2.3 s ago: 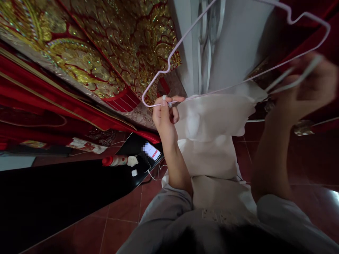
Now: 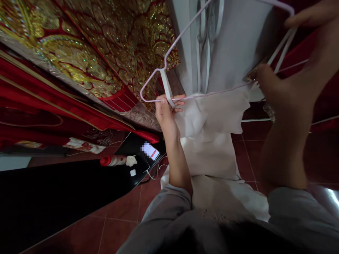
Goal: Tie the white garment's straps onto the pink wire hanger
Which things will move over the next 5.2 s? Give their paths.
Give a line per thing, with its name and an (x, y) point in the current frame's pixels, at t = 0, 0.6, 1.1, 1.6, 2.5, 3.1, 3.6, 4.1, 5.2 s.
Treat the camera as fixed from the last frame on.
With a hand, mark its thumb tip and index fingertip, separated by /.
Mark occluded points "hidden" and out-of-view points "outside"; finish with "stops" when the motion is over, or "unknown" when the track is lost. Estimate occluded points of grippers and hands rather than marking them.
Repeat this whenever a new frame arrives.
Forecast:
pink wire hanger: (230, 48) (225, 53) (226, 51) (223, 50) (223, 48) (228, 51) (230, 50) (236, 46) (229, 50)
left hand: (162, 94)/(170, 99) (153, 103)/(166, 106) (157, 98)/(161, 95) (161, 94)/(167, 99) (161, 96)/(168, 101) (162, 96)/(168, 101) (143, 110)/(140, 99) (170, 83)/(159, 74) (159, 97)/(158, 95)
right hand: (249, 77)/(268, 36) (219, 105)/(218, 92) (218, 106)/(217, 92) unknown

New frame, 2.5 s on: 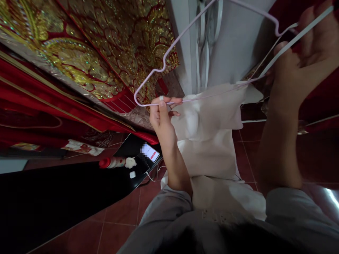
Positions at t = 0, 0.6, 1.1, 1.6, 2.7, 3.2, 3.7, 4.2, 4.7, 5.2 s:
pink wire hanger: (222, 51) (228, 54) (229, 53) (235, 49) (228, 53) (230, 52) (232, 53) (227, 57) (225, 56) (222, 55)
left hand: (163, 97)/(169, 102) (163, 97)/(169, 102) (144, 111)/(141, 101) (171, 85)/(160, 76) (161, 98)/(159, 96) (157, 96)/(158, 95) (161, 97)/(160, 97) (175, 104)/(181, 103) (156, 101)/(161, 96) (162, 96)/(169, 100)
right hand: (251, 64)/(271, 30) (296, 81)/outside (224, 108)/(227, 90) (220, 112)/(229, 89) (297, 63)/(319, 40) (258, 57)/(278, 26) (226, 100)/(223, 80) (215, 111)/(216, 94) (214, 113)/(214, 94) unknown

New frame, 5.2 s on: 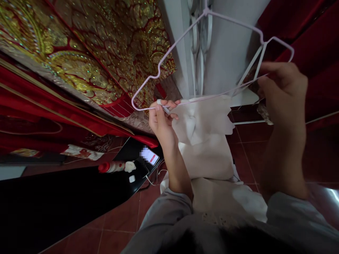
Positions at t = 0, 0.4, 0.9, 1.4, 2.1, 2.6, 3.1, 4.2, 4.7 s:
pink wire hanger: (213, 62) (219, 60) (222, 60) (222, 63) (218, 63) (222, 62) (218, 62) (219, 61) (213, 63)
left hand: (158, 101)/(165, 104) (162, 103)/(167, 106) (162, 104)/(167, 106) (153, 110)/(152, 102) (170, 81)/(159, 84) (158, 101)/(159, 100) (158, 99)/(158, 103) (129, 103)/(135, 92) (161, 102)/(171, 102)

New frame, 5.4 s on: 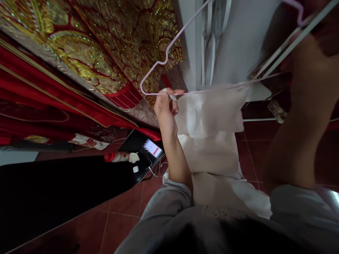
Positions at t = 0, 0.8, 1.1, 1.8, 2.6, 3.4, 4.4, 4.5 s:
pink wire hanger: (236, 41) (238, 45) (239, 45) (234, 47) (235, 47) (224, 52) (218, 51) (220, 51)
left hand: (163, 87)/(171, 96) (151, 102)/(155, 96) (166, 81)/(154, 77) (154, 84)/(153, 81) (164, 88)/(168, 94) (132, 86)/(134, 79) (172, 91)/(175, 98) (173, 91)/(176, 98)

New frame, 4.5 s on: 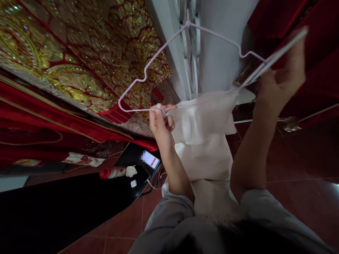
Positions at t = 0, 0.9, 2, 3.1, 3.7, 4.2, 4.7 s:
pink wire hanger: (195, 69) (197, 69) (205, 68) (205, 68) (206, 69) (190, 68) (202, 67)
left hand: (159, 105)/(164, 110) (129, 110)/(129, 108) (146, 103)/(151, 105) (151, 106)/(158, 112) (112, 103)/(102, 91) (149, 102)/(156, 106) (159, 104)/(165, 109)
right hand: (265, 64)/(296, 21) (216, 104)/(211, 102) (202, 109)/(212, 99) (206, 112)/(207, 97) (207, 110)/(205, 99) (227, 93)/(213, 81) unknown

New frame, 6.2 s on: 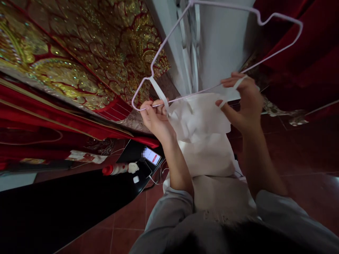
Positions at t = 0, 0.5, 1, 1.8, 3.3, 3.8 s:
pink wire hanger: (212, 54) (213, 54) (214, 52) (213, 54) (199, 60) (202, 56)
left hand: (146, 103)/(150, 104) (146, 103)/(149, 106) (150, 104)/(154, 106) (151, 108)/(163, 101) (143, 105)/(151, 109) (145, 106)/(154, 109)
right hand: (219, 104)/(227, 86) (258, 46)/(280, 23) (210, 100)/(206, 80) (206, 107)/(203, 93) (224, 79)/(220, 83) unknown

